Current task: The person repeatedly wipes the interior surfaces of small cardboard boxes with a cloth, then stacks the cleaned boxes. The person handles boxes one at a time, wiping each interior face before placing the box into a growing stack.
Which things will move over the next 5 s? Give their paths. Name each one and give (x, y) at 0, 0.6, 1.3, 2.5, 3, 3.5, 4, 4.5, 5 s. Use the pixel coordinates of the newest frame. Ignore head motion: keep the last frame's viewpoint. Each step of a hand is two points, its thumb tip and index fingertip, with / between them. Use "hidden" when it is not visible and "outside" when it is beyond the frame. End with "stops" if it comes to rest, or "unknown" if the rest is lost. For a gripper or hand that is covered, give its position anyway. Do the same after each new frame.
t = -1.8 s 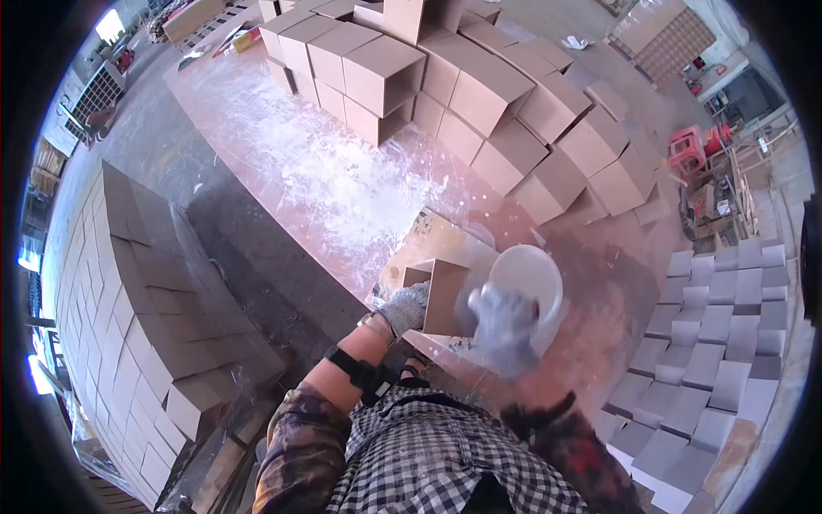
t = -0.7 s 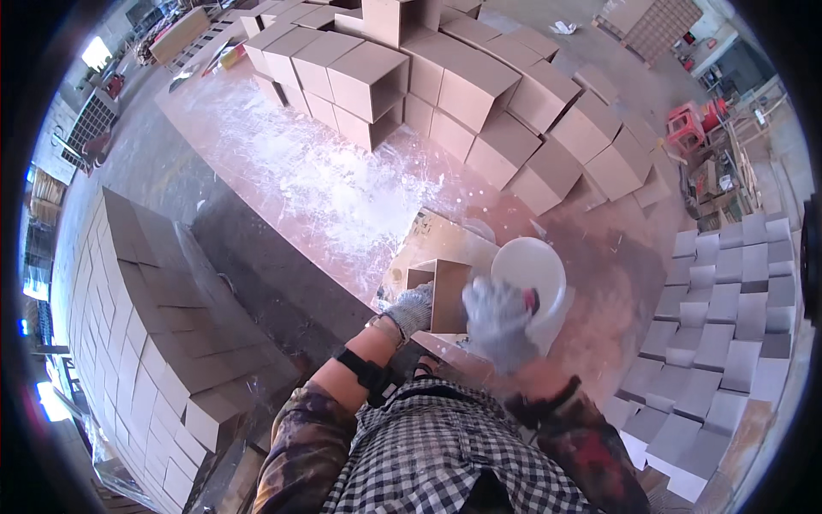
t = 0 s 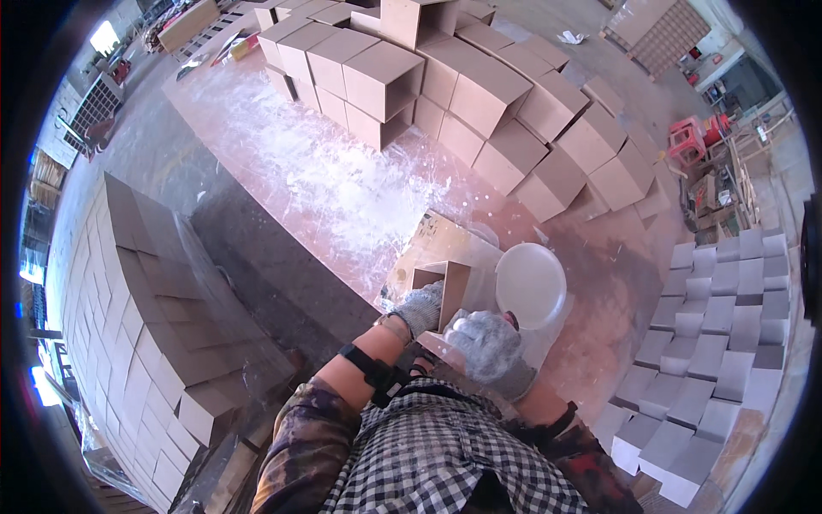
small open brown cardboard box: (447, 294) (454, 298) (462, 292) (464, 297) (458, 297) (460, 296) (458, 296) (453, 297) (448, 297)
small whitish wiping cloth: (459, 325) (468, 266) (452, 326) (498, 269) (495, 296) (466, 336) (451, 347) (490, 288) (489, 279)
left hand: (454, 310)/(454, 295) (467, 316)/(465, 294) (468, 309)/(468, 285) (467, 319)/(465, 291) (466, 316)/(466, 291) (464, 319)/(464, 295) (459, 313)/(459, 293) (451, 318)/(450, 295) (448, 314)/(447, 297)
right hand: (477, 319)/(468, 308) (469, 294)/(462, 281) (457, 337)/(449, 318) (500, 287)/(497, 277) (493, 313)/(495, 303) (465, 358)/(463, 333) (456, 361)/(453, 346) (492, 307)/(486, 296) (500, 293)/(497, 282)

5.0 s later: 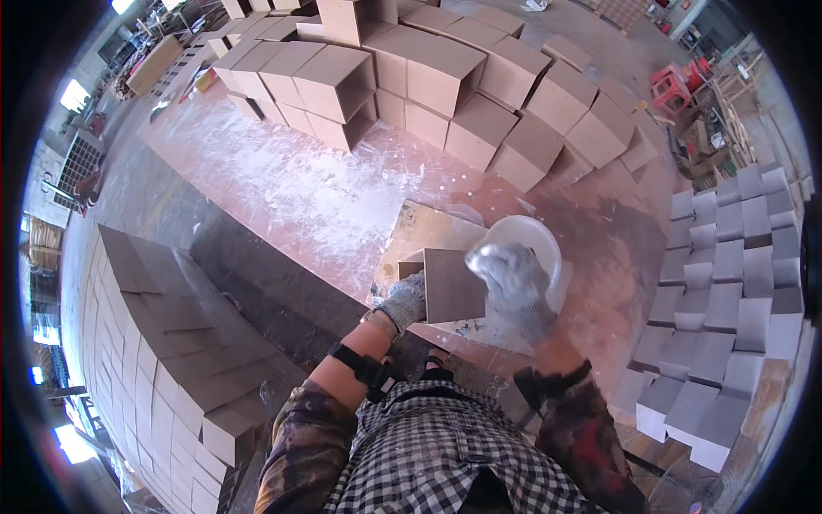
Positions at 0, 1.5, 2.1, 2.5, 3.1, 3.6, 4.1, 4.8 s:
small open brown cardboard box: (446, 284) (444, 288) (446, 276) (435, 301) (447, 291) (445, 291) (444, 291) (453, 292)
small whitish wiping cloth: (477, 260) (443, 237) (506, 335) (487, 329) (474, 309) (489, 292) (461, 322) (494, 272)
left hand: (447, 302)/(445, 285) (445, 301)/(449, 285) (430, 301)/(437, 285) (426, 300)/(435, 287) (451, 291)/(457, 274) (444, 290)/(452, 276) (445, 295)/(447, 282) (452, 291)/(456, 280)
right hand: (491, 273)/(485, 261) (448, 254)/(447, 249) (511, 355)/(518, 351) (499, 334)/(505, 320) (468, 325)/(474, 310) (486, 305)/(488, 295) (478, 322)/(477, 317) (476, 289)/(493, 282)

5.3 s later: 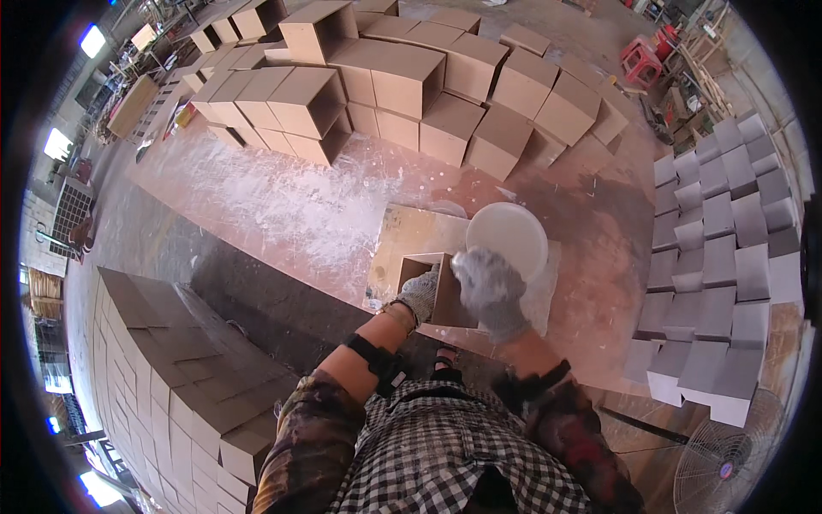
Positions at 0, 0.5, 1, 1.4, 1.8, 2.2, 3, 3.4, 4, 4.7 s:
small whitish wiping cloth: (462, 265) (460, 289) (445, 319) (444, 283) (520, 293) (516, 262) (521, 264) (529, 264) (507, 267) (514, 319)
right hand: (456, 284)/(465, 272) (465, 291)/(472, 285) (449, 318)/(451, 310) (451, 292)/(457, 283) (512, 295)/(516, 293) (515, 262)/(521, 259) (517, 263)/(520, 254) (536, 268)/(534, 254) (501, 271)/(507, 261) (515, 323)/(515, 313)

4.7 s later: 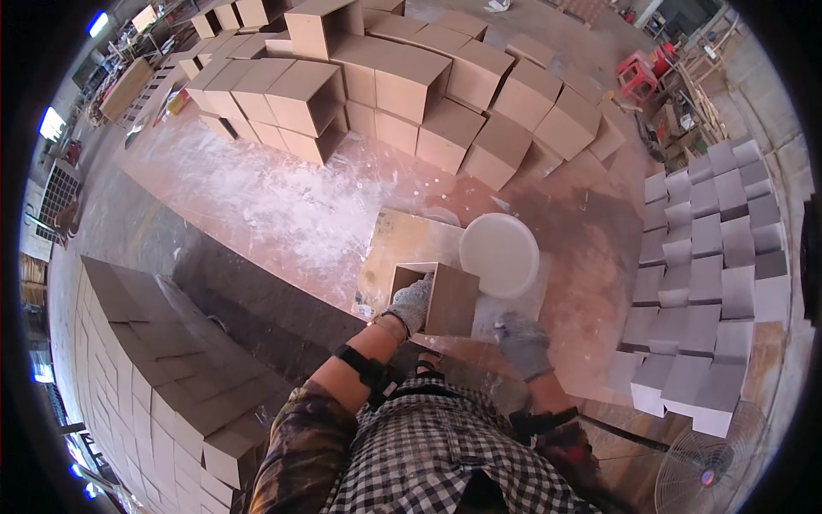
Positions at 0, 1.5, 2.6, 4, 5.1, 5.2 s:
small whitish wiping cloth: (503, 326) (470, 305) (438, 319) (455, 331) (473, 353) (477, 349)
right hand: (505, 330)/(505, 320) (462, 319)/(472, 312) (447, 323)/(443, 309) (463, 336)/(459, 325) (464, 365)/(471, 349) (465, 364)/(473, 348)

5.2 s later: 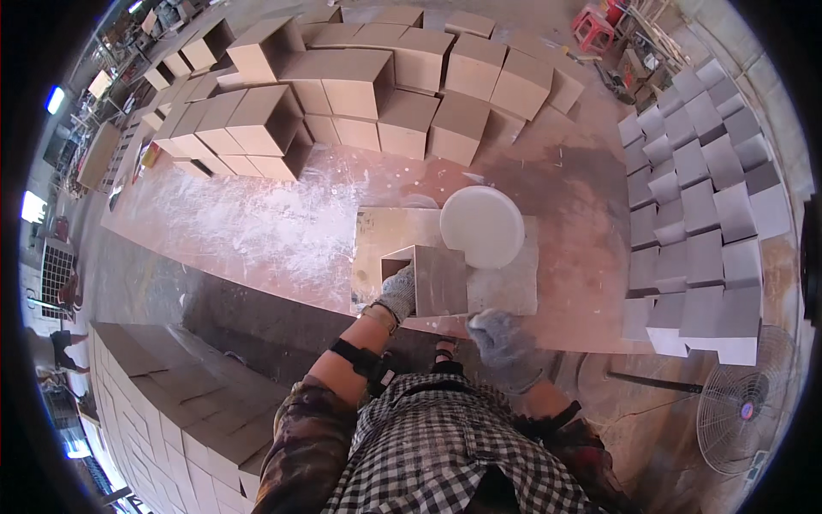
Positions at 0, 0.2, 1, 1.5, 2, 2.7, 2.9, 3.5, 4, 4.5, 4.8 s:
small open brown cardboard box: (428, 280) (416, 276) (398, 292) (404, 293) (402, 298) (398, 302) (401, 299) (404, 293) (407, 301) (404, 300) (408, 294)
small whitish wiping cloth: (478, 325) (489, 303) (451, 310) (456, 274) (429, 295) (398, 264) (417, 326) (462, 259) (430, 298) (408, 257) (410, 328)
left hand: (431, 284)/(431, 270) (408, 281)/(411, 273) (389, 275)/(396, 271) (396, 285)/(404, 278) (408, 300)/(408, 291) (405, 298)/(405, 290) (401, 301)/(399, 296) (389, 298)/(393, 285) (408, 301)/(409, 286) (409, 300)/(416, 286) (408, 299)/(406, 281)
right hand: (469, 343)/(473, 325) (479, 317)/(485, 303) (449, 318)/(450, 308) (451, 275)/(454, 259) (432, 304)/(431, 296) (398, 268)/(399, 262) (425, 326)/(422, 319) (468, 255)/(469, 236) (435, 312)/(445, 303) (412, 266)/(415, 262) (419, 339)/(416, 332)

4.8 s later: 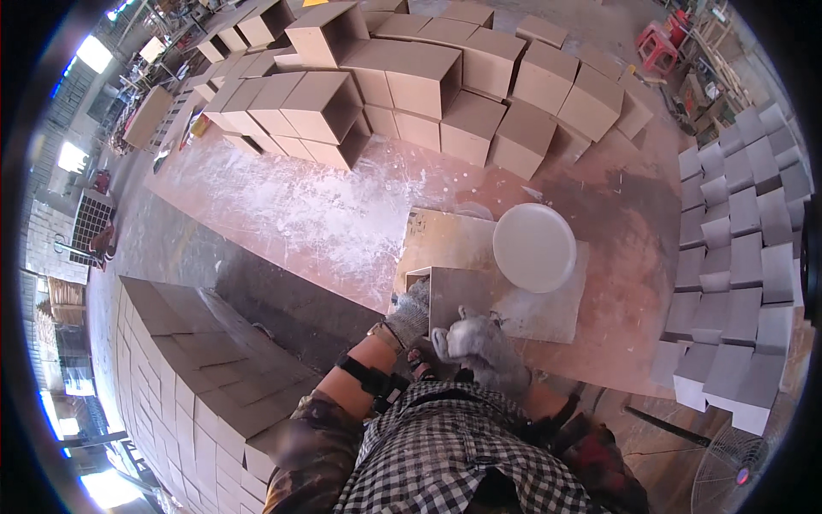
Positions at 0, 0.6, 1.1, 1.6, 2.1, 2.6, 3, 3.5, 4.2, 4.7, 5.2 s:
small open brown cardboard box: (450, 301) (445, 296) (449, 291) (443, 297) (453, 298) (459, 297) (456, 300) (455, 298) (467, 295) (447, 299) (469, 295)
small whitish wiping cloth: (448, 341) (448, 308) (438, 371) (546, 321) (493, 301) (477, 329) (495, 299) (482, 333) (492, 267) (460, 291) (467, 330)
left hand: (449, 306)/(450, 288) (442, 295)/(447, 283) (445, 300)/(449, 284) (435, 302)/(442, 285) (451, 294)/(453, 280) (455, 291)/(458, 281) (459, 293)/(460, 283) (454, 292)/(458, 281) (470, 297)/(474, 281) (457, 293)/(460, 282) (481, 302)/(477, 290)
right hand: (455, 353)/(454, 346) (446, 326)/(445, 319) (455, 392)/(445, 381) (558, 326)/(563, 304) (500, 304)/(496, 300) (474, 343)/(476, 327) (494, 306)/(499, 302) (484, 325)/(491, 331) (494, 270)/(498, 268) (469, 303)/(468, 291) (471, 335)/(468, 324)

